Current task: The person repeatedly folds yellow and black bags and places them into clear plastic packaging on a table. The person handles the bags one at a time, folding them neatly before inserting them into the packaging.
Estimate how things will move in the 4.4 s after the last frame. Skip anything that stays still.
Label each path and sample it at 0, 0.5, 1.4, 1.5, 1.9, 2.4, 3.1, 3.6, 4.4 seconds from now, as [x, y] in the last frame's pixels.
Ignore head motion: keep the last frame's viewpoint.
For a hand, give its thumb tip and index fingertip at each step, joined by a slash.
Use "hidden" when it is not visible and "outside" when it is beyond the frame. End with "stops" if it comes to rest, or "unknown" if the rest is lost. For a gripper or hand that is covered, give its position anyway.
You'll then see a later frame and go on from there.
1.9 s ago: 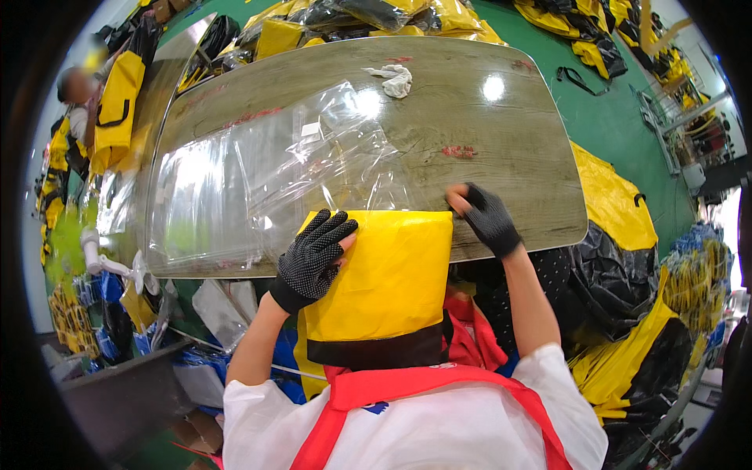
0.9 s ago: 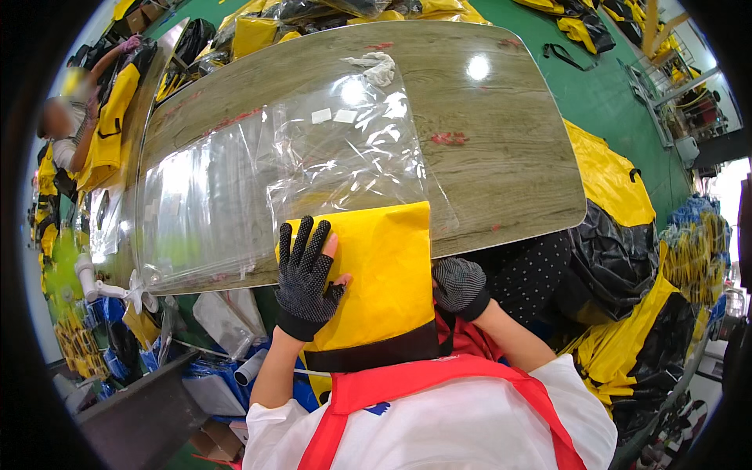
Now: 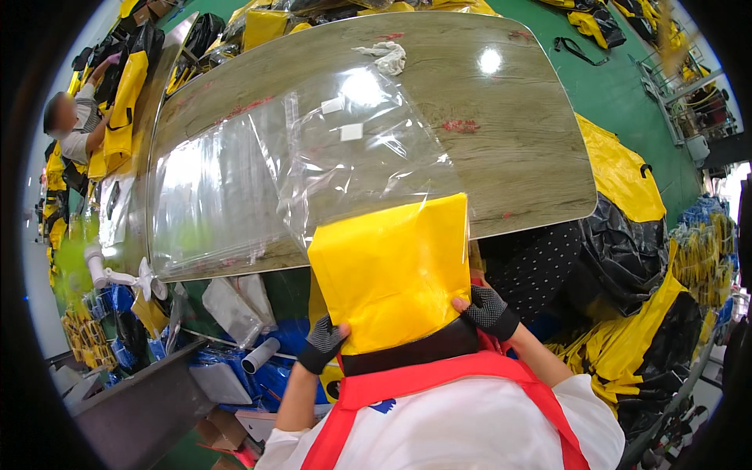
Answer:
yellow and black bag: [394, 282] [395, 285] [416, 291] [399, 292] [403, 294] [409, 290] [394, 167] [423, 162] [584, 129]
clear plastic packaging sleeve: [370, 182] [380, 193] [414, 227] [399, 227] [405, 250] [404, 261] [361, 149] [418, 149] [561, 133]
left hand: [344, 316]/[340, 295] [332, 297]/[339, 274] [363, 320]/[357, 284] [341, 309]/[347, 281] [347, 298]/[345, 270] [363, 299]/[354, 274] [408, 279]/[401, 259] [502, 254]/[533, 185] [497, 172]/[480, 65]
right hand: [451, 300]/[449, 288] [450, 269]/[448, 247] [467, 279]/[456, 250] [454, 278]/[449, 248] [456, 289]/[449, 264] [467, 254]/[461, 240] [485, 249]/[518, 186] [491, 223]/[509, 172] [616, 214]/[655, 168]

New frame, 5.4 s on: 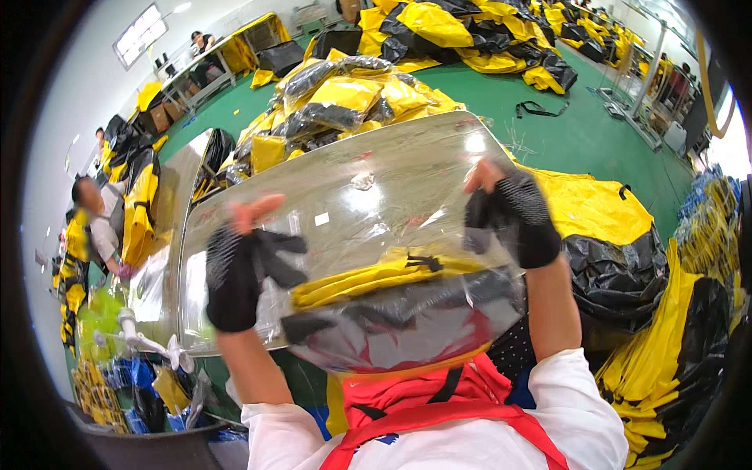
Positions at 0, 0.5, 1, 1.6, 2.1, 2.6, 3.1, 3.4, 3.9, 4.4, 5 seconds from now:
yellow and black bag: [399, 315] [394, 342] [384, 346] [370, 341] [348, 356] [272, 77] [290, 84] stops
clear plastic packaging sleeve: [388, 276] [386, 316] [379, 324] [369, 334] [344, 347] [269, 78] [290, 84] stops
yellow and black bag: [599, 235] [599, 235] [599, 235] [599, 235] [599, 235] [577, 242] [592, 215] [530, 201] [465, 231] [408, 238] [412, 273]
thin translucent adhesive backing strip: hidden hidden [522, 88] [471, 197] stops
left hand: [238, 210]/[282, 212] [310, 231]/[319, 230] [291, 231]/[303, 238] [277, 318]/[295, 307] [294, 338]/[296, 327] [286, 147]/[304, 144] [369, 200]/[380, 212] [375, 109]/[411, 134] [259, 185]/[255, 171] [389, 270]/[381, 232] [398, 232]/[391, 198]
right hand: [480, 167]/[472, 201] [312, 225]/[315, 222] [451, 150]/[456, 151] [446, 285]/[426, 279] [534, 238]/[536, 230] [510, 225]/[516, 224] [552, 194]/[547, 184] [434, 382]/[407, 369] [414, 312]/[407, 294] [467, 151]/[470, 123] [508, 294]/[511, 289]

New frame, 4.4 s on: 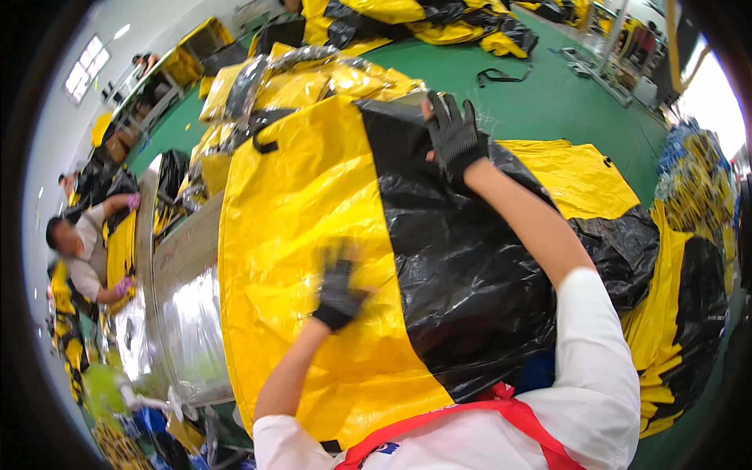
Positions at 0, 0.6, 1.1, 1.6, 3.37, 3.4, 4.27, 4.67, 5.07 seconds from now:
yellow and black bag: [382, 253] [390, 288] [387, 299] [398, 288] [401, 277] [401, 275] [404, 272] [347, 302] [334, 313]
left hand: [367, 290]/[350, 251] [369, 245]/[356, 208] [187, 359]/[175, 353] [366, 331]/[355, 292] [416, 292]/[409, 252] [416, 293]/[406, 253] [468, 252]/[452, 214] [296, 308]/[282, 276] [236, 337]/[244, 333]
right hand: [435, 144]/[435, 111] [501, 302]/[503, 294] [497, 283]/[481, 273] [452, 253]/[451, 205] [439, 228]/[447, 218] [447, 222]/[456, 210] [496, 238]/[499, 224] [409, 307]/[388, 272] [357, 309]/[354, 267]

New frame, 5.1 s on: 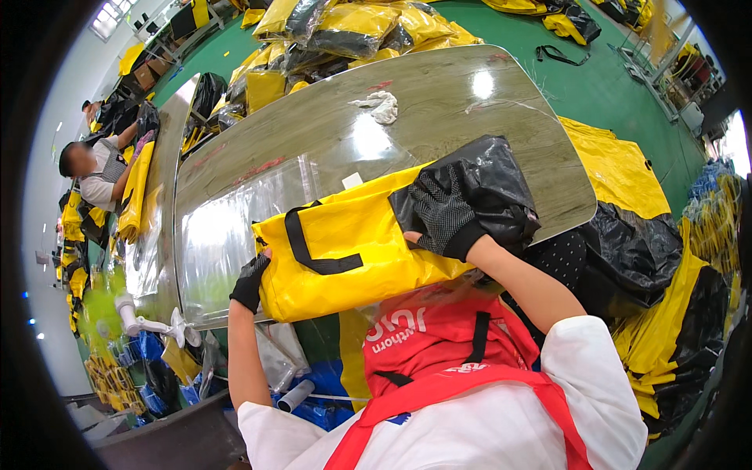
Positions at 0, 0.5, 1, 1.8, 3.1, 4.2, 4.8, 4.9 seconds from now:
yellow and black bag: [388, 235] [392, 226] [462, 211] [471, 200] [541, 208] [449, 299] [429, 307] [429, 308]
clear plastic packaging sleeve: [370, 155] [370, 155] [370, 155] hidden [385, 223] [389, 180] [370, 195] [385, 192]
left hand: [266, 253]/[274, 251] [277, 223]/[292, 204] [495, 185]/[482, 145] [373, 209]/[384, 204] [417, 273]/[407, 241] [404, 235]/[408, 219] [389, 270]/[394, 242] [388, 270]/[386, 237]
right hand: [410, 236]/[414, 192] [378, 236]/[377, 210] [418, 260]/[415, 236] [500, 256]/[506, 199] [589, 242]/[582, 227] [503, 319]/[495, 301] [442, 202]/[444, 206] [456, 185]/[449, 190]

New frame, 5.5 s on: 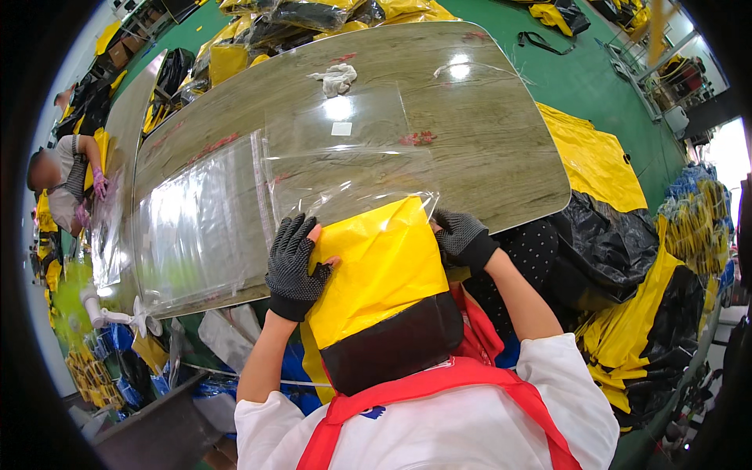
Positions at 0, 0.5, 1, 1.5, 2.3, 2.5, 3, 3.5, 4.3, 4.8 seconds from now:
yellow and black bag: [382, 294] [376, 298] [379, 292] [390, 298] [382, 300] [379, 304] [382, 294] [383, 305] [394, 305] [393, 303]
clear plastic packaging sleeve: [347, 159] [347, 167] [349, 166] [357, 169] [351, 167] [359, 169] [366, 181] [371, 239] [387, 224] [390, 231]
left hand: [332, 256]/[320, 226] [304, 258]/[305, 246] [319, 290]/[321, 280] [325, 288]/[328, 278] [318, 285]/[308, 261] [330, 287]/[321, 267] [322, 281]/[304, 255] [347, 372]/[330, 324] [351, 322]/[346, 292] [339, 315]/[341, 291]
right hand: [429, 228]/[431, 223] [415, 219]/[409, 217] [447, 244]/[454, 237] [453, 211]/[448, 210] [448, 235]/[438, 220] [429, 250]/[433, 239] [465, 299]/[460, 288] [446, 359]/[447, 297] [453, 337]/[435, 295] [448, 292]/[446, 261]

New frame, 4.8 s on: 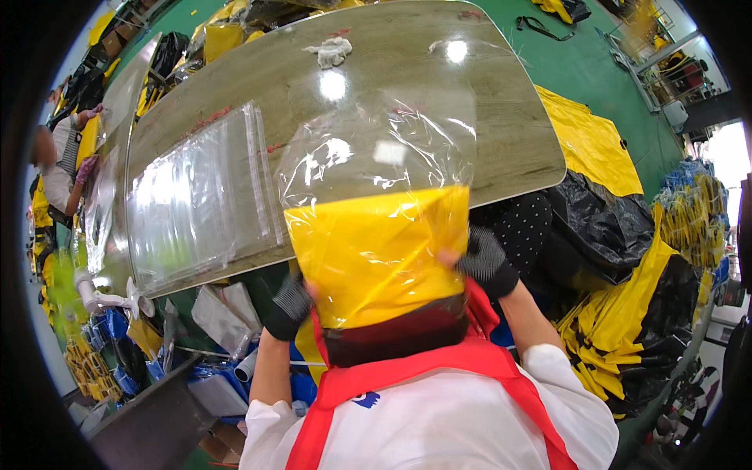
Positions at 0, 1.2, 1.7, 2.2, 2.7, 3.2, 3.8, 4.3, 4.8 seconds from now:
yellow and black bag: [385, 274] [384, 273] [384, 275] [396, 170] [389, 144] [427, 73] [447, 139] [421, 167] [521, 125]
clear plastic packaging sleeve: [382, 200] [378, 235] [378, 240] [349, 137] [352, 130] [399, 55] [431, 160] [417, 182] [514, 44]
left hand: [330, 286]/[332, 263] [339, 329]/[337, 292] [348, 350]/[342, 311] [412, 290]/[401, 271] [510, 271]/[554, 238] [457, 287]/[460, 278] [349, 195]/[308, 118] [207, 164]/[228, 119] unknown
right hand: [441, 261]/[439, 231] [439, 322]/[436, 284] [449, 351]/[443, 296] [466, 226]/[488, 180] [472, 207]/[473, 163] [520, 129]/[527, 104] [531, 130]/[513, 114] [553, 118]/[537, 100] unknown

